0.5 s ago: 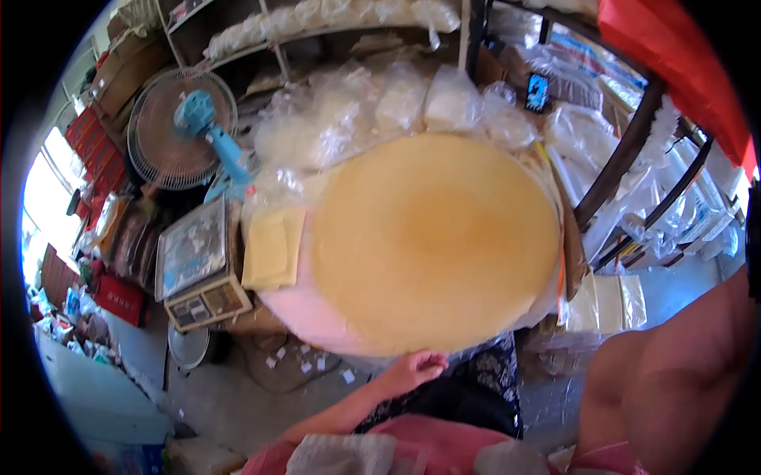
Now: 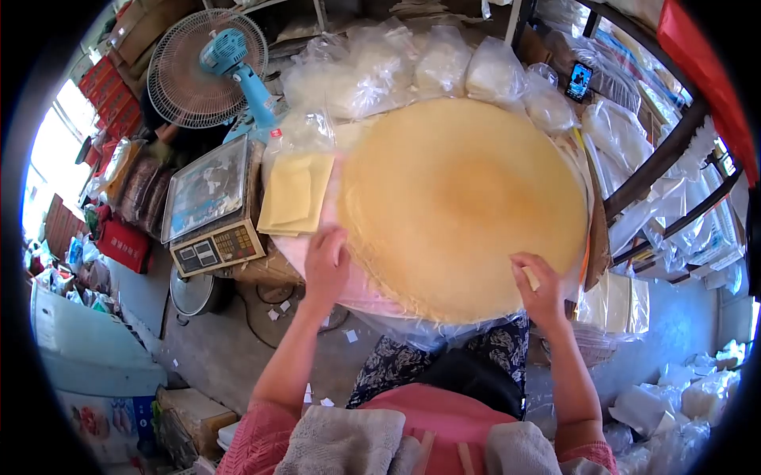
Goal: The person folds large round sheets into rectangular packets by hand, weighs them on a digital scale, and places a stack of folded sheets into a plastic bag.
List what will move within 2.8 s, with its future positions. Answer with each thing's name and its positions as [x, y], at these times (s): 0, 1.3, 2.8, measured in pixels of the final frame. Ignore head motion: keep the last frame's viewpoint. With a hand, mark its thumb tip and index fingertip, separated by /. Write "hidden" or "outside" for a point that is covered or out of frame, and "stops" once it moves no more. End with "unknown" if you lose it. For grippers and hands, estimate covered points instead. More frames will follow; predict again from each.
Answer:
large round yellow sheet: [461, 208] [461, 204] [486, 162]
left hand: [341, 248]/[345, 233] [397, 296]/[408, 289] [447, 297]/[461, 276]
right hand: [518, 271]/[516, 260] [453, 291]/[455, 289] [521, 157]/[516, 150]

